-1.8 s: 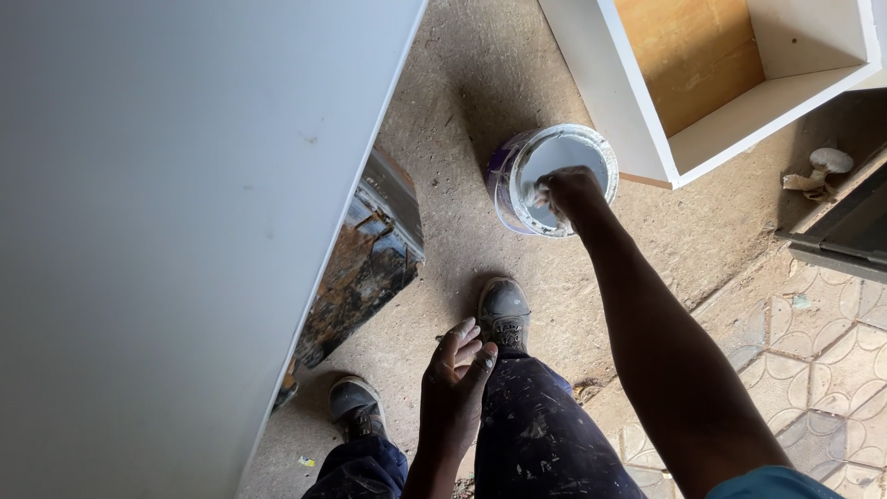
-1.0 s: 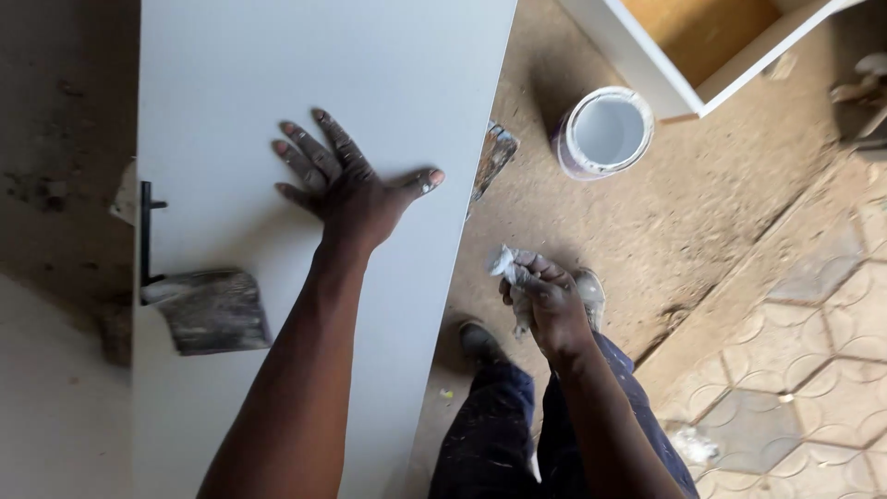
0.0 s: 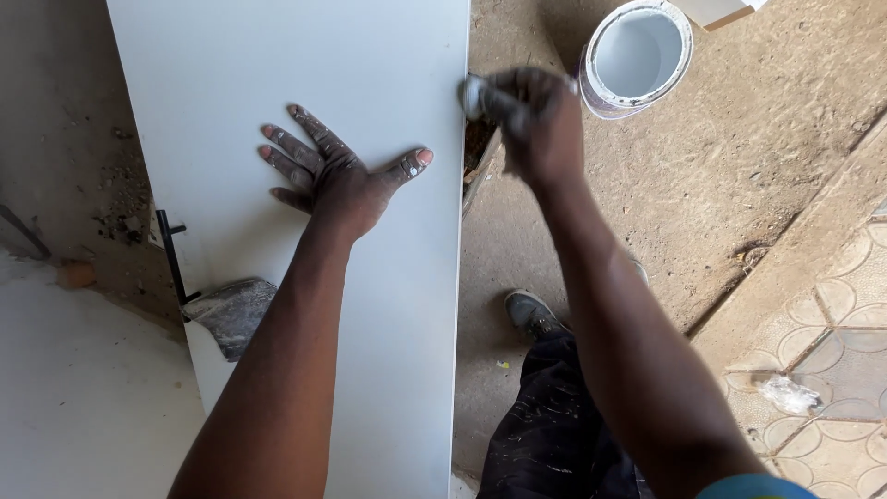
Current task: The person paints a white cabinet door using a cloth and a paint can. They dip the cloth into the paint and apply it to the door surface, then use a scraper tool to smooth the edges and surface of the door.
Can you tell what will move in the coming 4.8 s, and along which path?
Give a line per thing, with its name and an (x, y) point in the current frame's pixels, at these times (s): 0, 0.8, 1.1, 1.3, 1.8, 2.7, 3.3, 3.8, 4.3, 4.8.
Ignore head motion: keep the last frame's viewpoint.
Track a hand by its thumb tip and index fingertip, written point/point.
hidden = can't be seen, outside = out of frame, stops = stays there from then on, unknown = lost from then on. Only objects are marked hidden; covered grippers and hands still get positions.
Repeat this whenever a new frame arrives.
paint-soaked white cloth: (481, 100) (495, 211) (477, 187) (472, 310) (479, 342) (540, 356) (647, 199) (626, 54) (617, 61) (658, 51)
left hand: (431, 154)/(287, 110) (438, 177)/(297, 110) (435, 171)/(294, 111) (437, 174)/(295, 117) (438, 168)/(316, 125) (416, 178)/(334, 146) (569, 289)/(572, 272) (654, 150)/(647, 153) (596, 125)/(583, 129) (615, 102)/(606, 99)
right hand: (478, 96)/(474, 119) (502, 217)/(502, 231) (478, 190)/(481, 202) (462, 312)/(466, 313) (494, 324)/(470, 333) (538, 334)/(531, 348) (646, 187)/(637, 183) (623, 52)/(638, 59) (618, 58)/(612, 55) (653, 53)/(641, 49)

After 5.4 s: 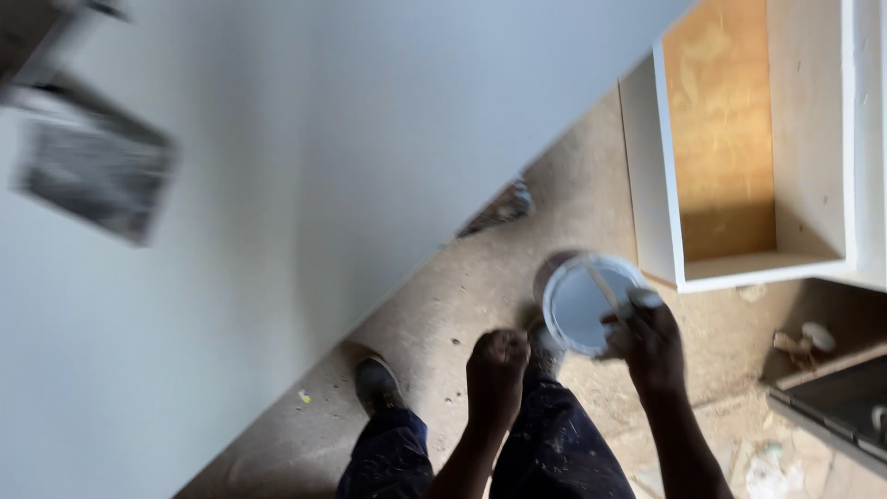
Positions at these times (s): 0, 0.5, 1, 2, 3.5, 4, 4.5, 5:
paint-soaked white cloth: (632, 313) hidden hidden hidden hidden hidden outside (359, 472)
purple paint can: (588, 301) (547, 494) outside outside outside outside outside (373, 442)
left hand: (522, 341)/(523, 348) outside unknown

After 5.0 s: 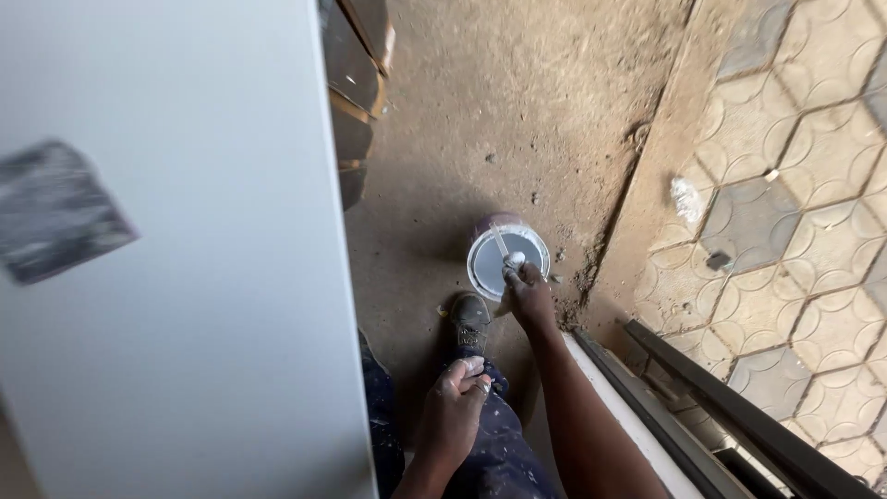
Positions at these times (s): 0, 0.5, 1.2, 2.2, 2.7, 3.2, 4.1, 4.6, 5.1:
paint-soaked white cloth: (513, 269) (511, 279) (521, 235) (512, 260) (510, 268) (506, 266) (397, 273) (390, 266) (365, 194)
worn gray sandpaper square: (58, 212) hidden hidden hidden hidden hidden (18, 203) (92, 107) (91, 107)
left hand: (483, 380)/(483, 361) (487, 345)/(482, 334) (498, 327)/(474, 309) (493, 334)/(474, 317) (489, 339)/(471, 322) (485, 333)/(472, 312) (198, 101)/(68, 74) (221, 66)/(116, 38) (221, 64)/(117, 34)
right hand: (507, 273)/(507, 276) (512, 283)/(510, 278) (512, 236)/(523, 229) (515, 260)/(511, 255) (511, 251)/(510, 263) (506, 249)/(497, 257) (398, 261)/(383, 250) (386, 257)/(379, 249) (367, 202)/(361, 200)

